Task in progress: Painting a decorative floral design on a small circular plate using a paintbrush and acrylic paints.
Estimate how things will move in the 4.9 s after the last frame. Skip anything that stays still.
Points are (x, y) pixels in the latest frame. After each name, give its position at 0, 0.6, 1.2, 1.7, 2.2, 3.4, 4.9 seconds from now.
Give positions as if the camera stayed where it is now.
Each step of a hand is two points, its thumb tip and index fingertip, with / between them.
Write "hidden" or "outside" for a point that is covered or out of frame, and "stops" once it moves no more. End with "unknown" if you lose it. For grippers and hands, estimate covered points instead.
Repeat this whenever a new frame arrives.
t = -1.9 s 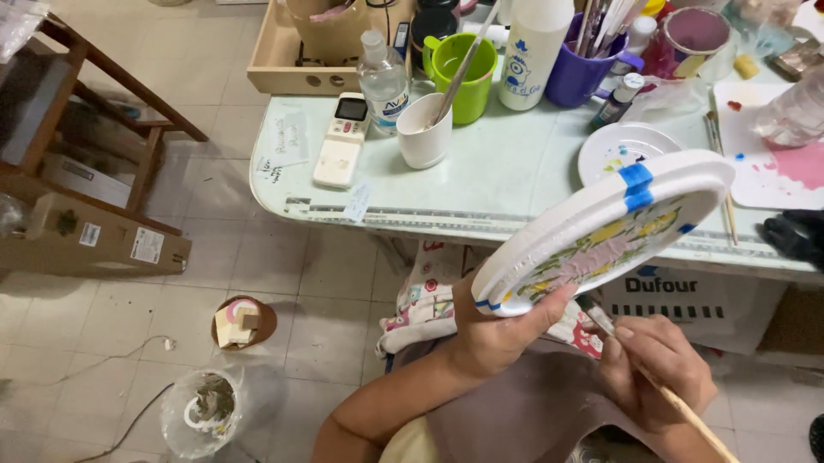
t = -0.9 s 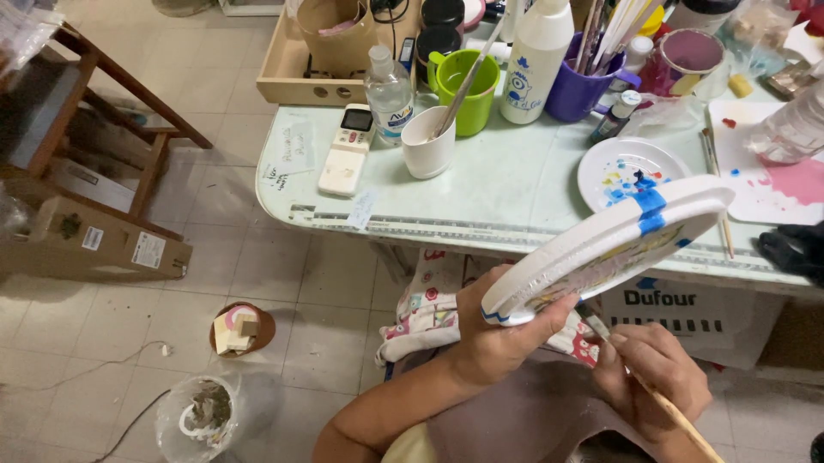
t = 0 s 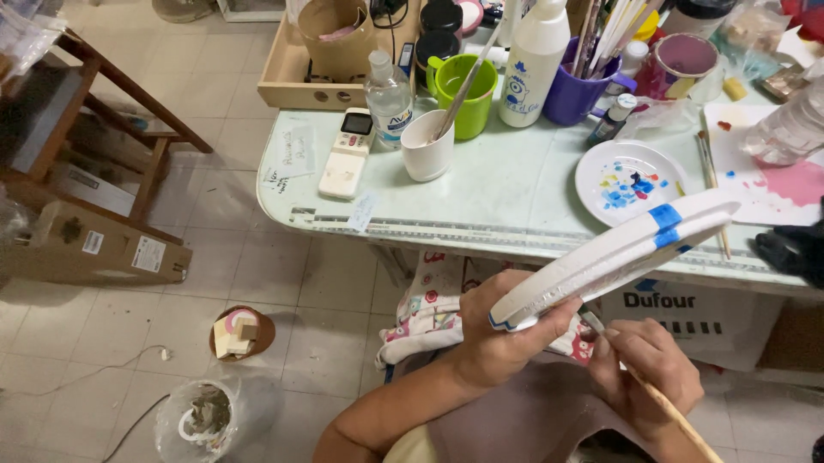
white round plate with lemon wreath design: (614, 261) (603, 249) (625, 270) (619, 264) (586, 226) (571, 211) (624, 225)
flat paintbrush with long wooden handle: (659, 397) (662, 392) (670, 387) (674, 390) (704, 355) (753, 356) (766, 345)
left hand: (571, 303)/(549, 295) (569, 297)/(541, 285) (573, 319)/(565, 281) (570, 312)/(558, 286) (566, 292)/(549, 262) (550, 273)/(537, 249) (575, 276)/(551, 226)
right hand: (598, 342)/(613, 342) (611, 347)/(626, 345) (608, 336)/(624, 331) (615, 343)/(628, 336) (645, 334)/(646, 328) (698, 334)/(688, 334) (690, 273)/(702, 249)

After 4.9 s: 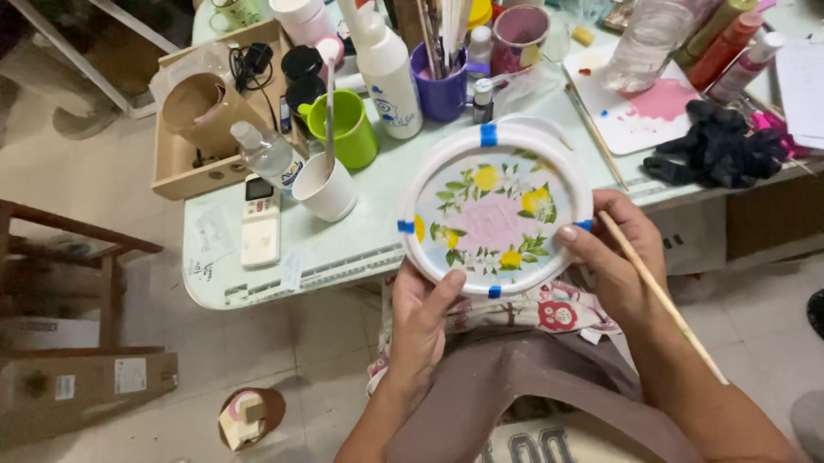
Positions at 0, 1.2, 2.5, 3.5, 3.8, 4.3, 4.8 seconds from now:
white round plate with lemon wreath design: (496, 211) (434, 231) (509, 247) (448, 230) (464, 235) (441, 230) (431, 228)
flat paintbrush with long wooden handle: (646, 277) (663, 283) (671, 273) (695, 262) (693, 256) (636, 323) (621, 329)
left hand: (466, 276)/(439, 232) (445, 296)/(439, 237) (450, 297)/(450, 259) (447, 284)/(417, 235) (459, 288)/(428, 236) (443, 288)/(422, 248) (429, 284)/(394, 234)
right hand: (565, 234)/(571, 207) (643, 258)/(632, 232) (582, 243)/(588, 202) (648, 237)/(651, 223) (656, 256)/(668, 241) (601, 307)/(612, 296) (577, 304)/(591, 303)

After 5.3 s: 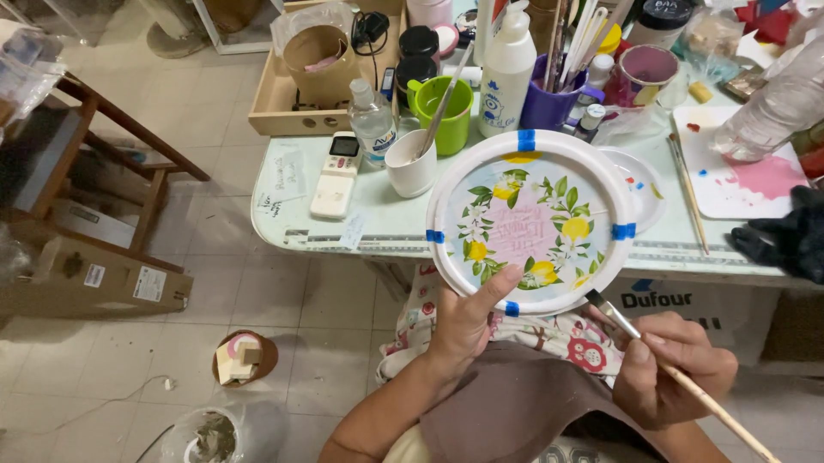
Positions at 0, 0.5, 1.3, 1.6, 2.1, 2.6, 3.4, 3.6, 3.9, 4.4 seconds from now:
flat paintbrush with long wooden handle: (686, 382) (691, 381) (685, 384) (681, 385) (675, 385) (671, 386) (666, 388) (664, 387) (666, 387) (672, 390)
right hand: (640, 342)/(656, 340) (646, 344)/(670, 347) (638, 347)/(662, 345) (634, 348)/(656, 346) (627, 348)/(632, 339) (627, 349)/(635, 340) (619, 349)/(630, 345) (617, 349)/(629, 342) (624, 350)/(637, 346) (627, 353)/(641, 347)

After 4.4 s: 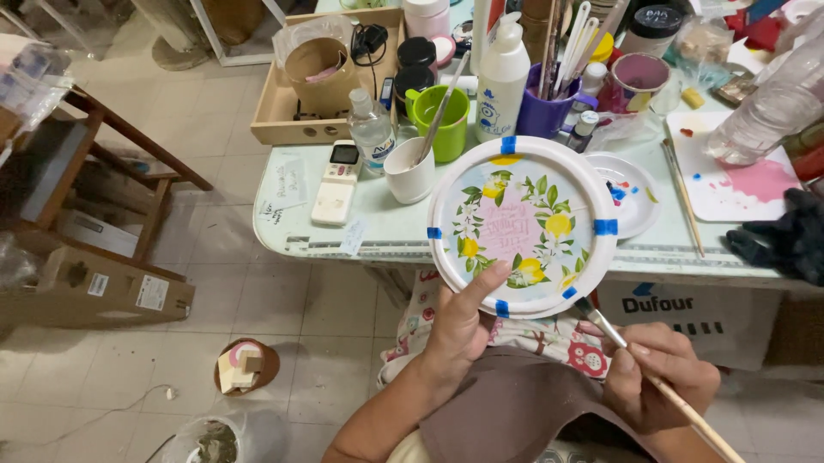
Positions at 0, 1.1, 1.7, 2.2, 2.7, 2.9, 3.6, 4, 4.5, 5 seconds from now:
white round plate with lemon wreath design: (521, 228) (521, 227) (521, 227) (521, 227) (519, 228) (517, 228) (518, 228) (519, 228) (530, 232) (537, 236)
left hand: (508, 269)/(486, 220) (507, 269)/(485, 220) (507, 268)/(481, 220) (508, 267)/(483, 220) (513, 276)/(472, 222) (511, 277)/(468, 224) (510, 274)/(472, 220) (505, 266)/(486, 227) (507, 263)/(511, 236) (510, 266)/(521, 241)
right hand: (621, 352)/(634, 346) (618, 346)/(634, 349) (617, 345)/(632, 348) (622, 346)/(636, 347) (611, 337)/(615, 342) (612, 337)/(609, 346) (610, 338)/(614, 342) (631, 351)/(646, 349) (602, 361)/(619, 352) (604, 351)/(621, 347)

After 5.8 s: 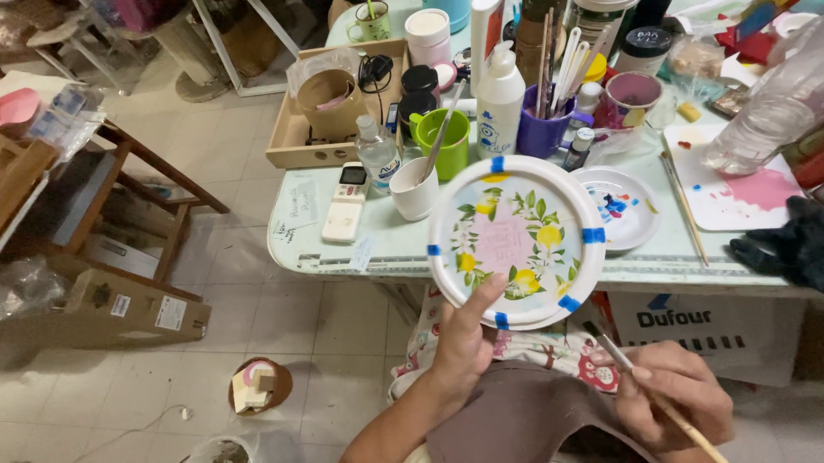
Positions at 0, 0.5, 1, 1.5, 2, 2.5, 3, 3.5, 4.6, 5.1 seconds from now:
white round plate with lemon wreath design: (516, 242) (537, 279) (546, 283) (547, 282) (546, 281) (550, 283) (549, 281) (546, 282) (546, 253) (575, 327)
flat paintbrush with long wooden handle: (661, 401) (660, 389) (657, 383) (654, 381) (656, 382) (656, 382) (655, 382) (656, 382) (789, 340) (721, 344)
left hand: (505, 282)/(486, 241) (528, 316)/(508, 319) (533, 315)/(519, 300) (534, 316)/(519, 304) (535, 314)/(518, 313) (533, 314)/(523, 298) (533, 312)/(520, 300) (534, 313)/(516, 302) (519, 293)/(507, 243) (532, 347)/(529, 325)
right hand: (625, 369)/(639, 370) (611, 349)/(624, 347) (600, 337)/(616, 338) (597, 335)/(617, 337) (598, 336)/(616, 338) (597, 334)/(615, 338) (596, 335)/(614, 335) (597, 335)/(618, 333) (759, 300)/(745, 278) (641, 324)/(643, 279)

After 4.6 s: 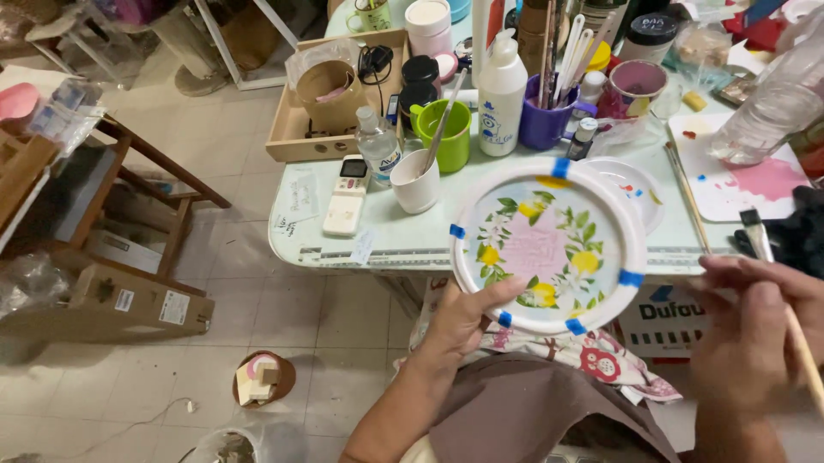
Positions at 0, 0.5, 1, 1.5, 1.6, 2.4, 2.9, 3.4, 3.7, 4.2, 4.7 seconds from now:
white round plate with lemon wreath design: (547, 246) (577, 320) (562, 288) (575, 220) (578, 212) (512, 231) (535, 246) (487, 233) (483, 227) (506, 231) (522, 241)
flat paintbrush with long wooden handle: (794, 332) (725, 336) (718, 353) (696, 326) (688, 333) (741, 329) (712, 376) (810, 447) outside (732, 382) (655, 384)
left hand: (520, 286)/(507, 236) (534, 340)/(530, 318) (522, 289)/(489, 235) (470, 269)/(451, 221) (510, 289)/(489, 228) (513, 282)/(476, 229) (529, 294)/(499, 255) (503, 277)/(456, 238) (506, 269)/(457, 235) (507, 279)/(463, 232) (519, 291)/(483, 252)
right hand: (764, 291)/(750, 270) (643, 317)/(646, 271) (626, 309)/(629, 285) (630, 276)/(629, 255) (620, 278)/(621, 240) (704, 288)/(710, 266) (647, 334)/(647, 328) (683, 348)/(671, 330) outside/(800, 323) (649, 346)/(635, 348) (599, 349)/(612, 343)

